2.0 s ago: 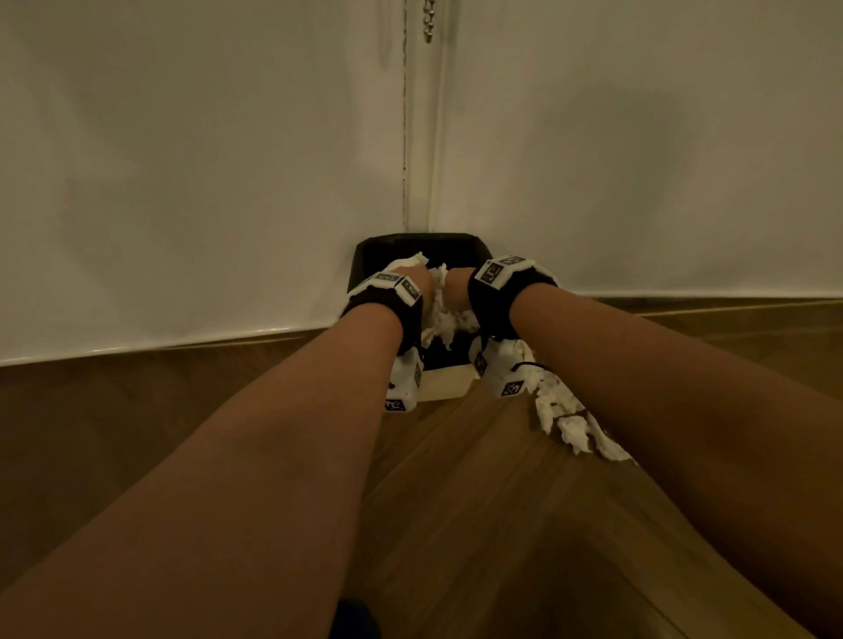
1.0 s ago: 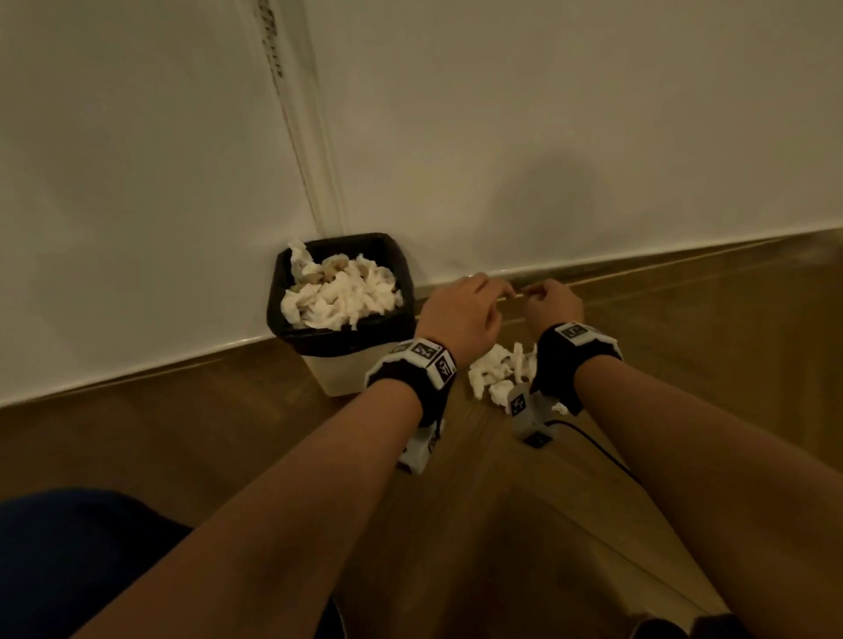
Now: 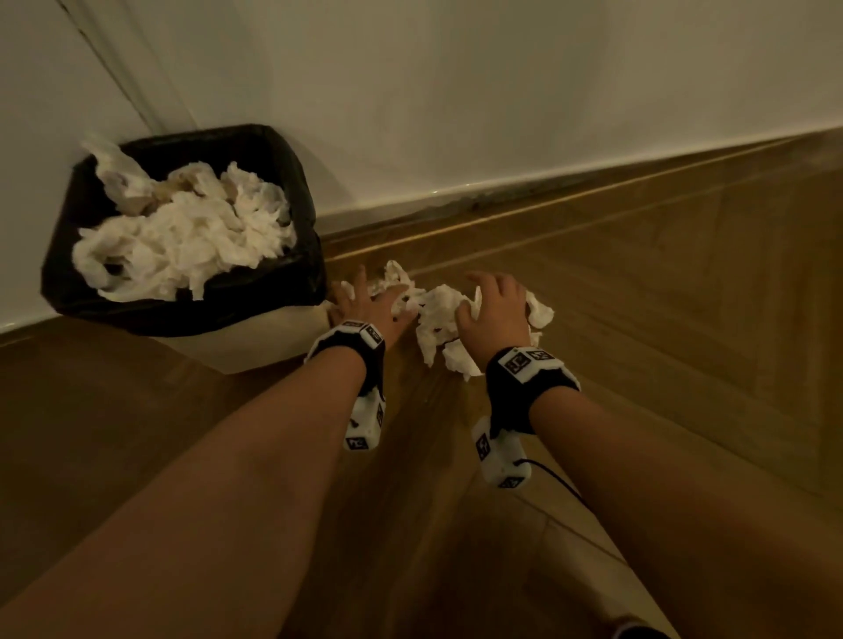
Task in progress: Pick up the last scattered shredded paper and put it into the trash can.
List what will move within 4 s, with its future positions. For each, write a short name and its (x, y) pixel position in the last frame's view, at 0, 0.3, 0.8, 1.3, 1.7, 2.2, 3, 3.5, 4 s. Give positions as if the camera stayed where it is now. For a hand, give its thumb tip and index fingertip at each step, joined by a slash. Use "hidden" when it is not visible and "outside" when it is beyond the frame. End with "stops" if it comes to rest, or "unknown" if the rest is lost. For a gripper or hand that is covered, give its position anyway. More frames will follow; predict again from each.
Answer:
small crumpled white paper scrap: (353, 292) (386, 325) (385, 308) (384, 284) (383, 256) (184, 35) (143, 193) hidden hidden
large crumpled white paper clump: (443, 325) (443, 325) (427, 332) (458, 307) (477, 263) (379, 102) (196, 179) (215, 190) (230, 198)
heap of shredded white paper: (184, 231) (184, 231) (184, 231) (184, 231) (184, 231) (184, 231) (184, 231) (182, 218) (181, 209)
left hand: (413, 312)/(403, 287) (401, 332)/(389, 342) (369, 336)/(392, 311) (388, 351)/(394, 318) (382, 264)/(388, 241) (163, 99)/(196, 25) (218, 254)/(196, 204) unknown
right hand: (464, 301)/(468, 274) (465, 298)/(465, 284) (434, 329)/(430, 316) (462, 280)/(464, 268) (483, 225)/(482, 208) (393, 58)/(384, 43) (204, 130)/(222, 123) unknown

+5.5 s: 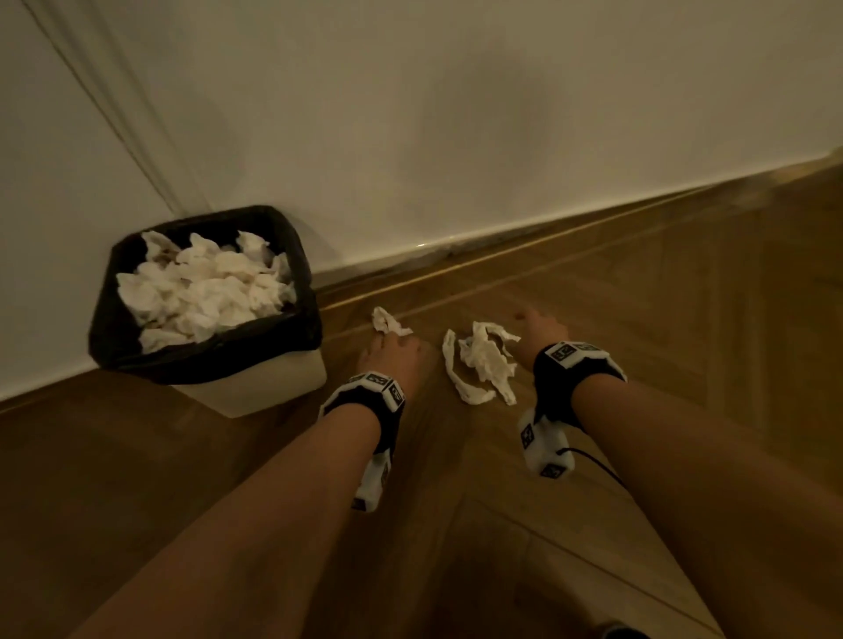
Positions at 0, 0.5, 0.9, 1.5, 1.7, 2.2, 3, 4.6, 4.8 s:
small twisted white paper scrap: (389, 323) (395, 328) (399, 357) (400, 341) hidden hidden hidden hidden hidden
long white paper strip: (458, 375) (458, 375) (462, 367) (512, 392) (515, 397) (476, 347) (242, 250) hidden hidden
heap of shredded white paper: (204, 287) (204, 287) (204, 287) (204, 287) (204, 287) (204, 287) (204, 287) (223, 274) (206, 266)
left hand: (418, 356)/(415, 347) (407, 343)/(399, 330) (391, 351)/(391, 347) (393, 347)/(405, 343) (384, 364)/(396, 341) (346, 272)/(341, 282) (178, 278)/(180, 281) (217, 320)/(216, 317) (215, 301)/(215, 297)
right hand: (506, 339)/(516, 318) (459, 411)/(449, 359) (462, 398)/(453, 389) (517, 376)/(506, 388) (510, 371)/(497, 378) (485, 312)/(472, 331) (228, 250)/(231, 246) (233, 293)/(244, 282) (205, 276)/(224, 280)

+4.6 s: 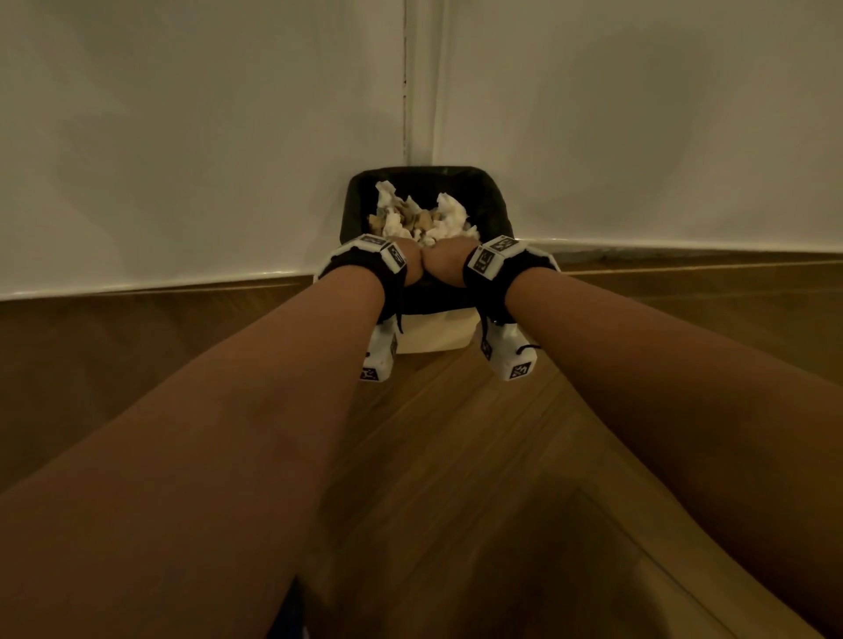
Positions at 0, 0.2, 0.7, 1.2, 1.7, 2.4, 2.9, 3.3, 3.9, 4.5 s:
curled crumpled white paper piece: (670, 359) (670, 359) (670, 359) (670, 359) (654, 352) (609, 383) (609, 329) (610, 264) (447, 197) hidden
left hand: (407, 263)/(400, 260) (415, 246)/(408, 242) (530, 274)/(539, 256) (544, 402)/(543, 360) (539, 415)/(540, 362) (547, 405)/(540, 363) (531, 405)/(527, 367) (494, 381)/(478, 399) (437, 262)/(416, 281) (359, 256)/(351, 254)
right hand: (428, 243)/(431, 236) (425, 222)/(429, 230) (645, 236)/(637, 210) (638, 345)/(652, 330) (588, 347)/(602, 335) (603, 375)/(598, 371) (578, 371)/(570, 369) (592, 255)/(594, 245) (453, 195)/(445, 196) (429, 314)/(433, 249)

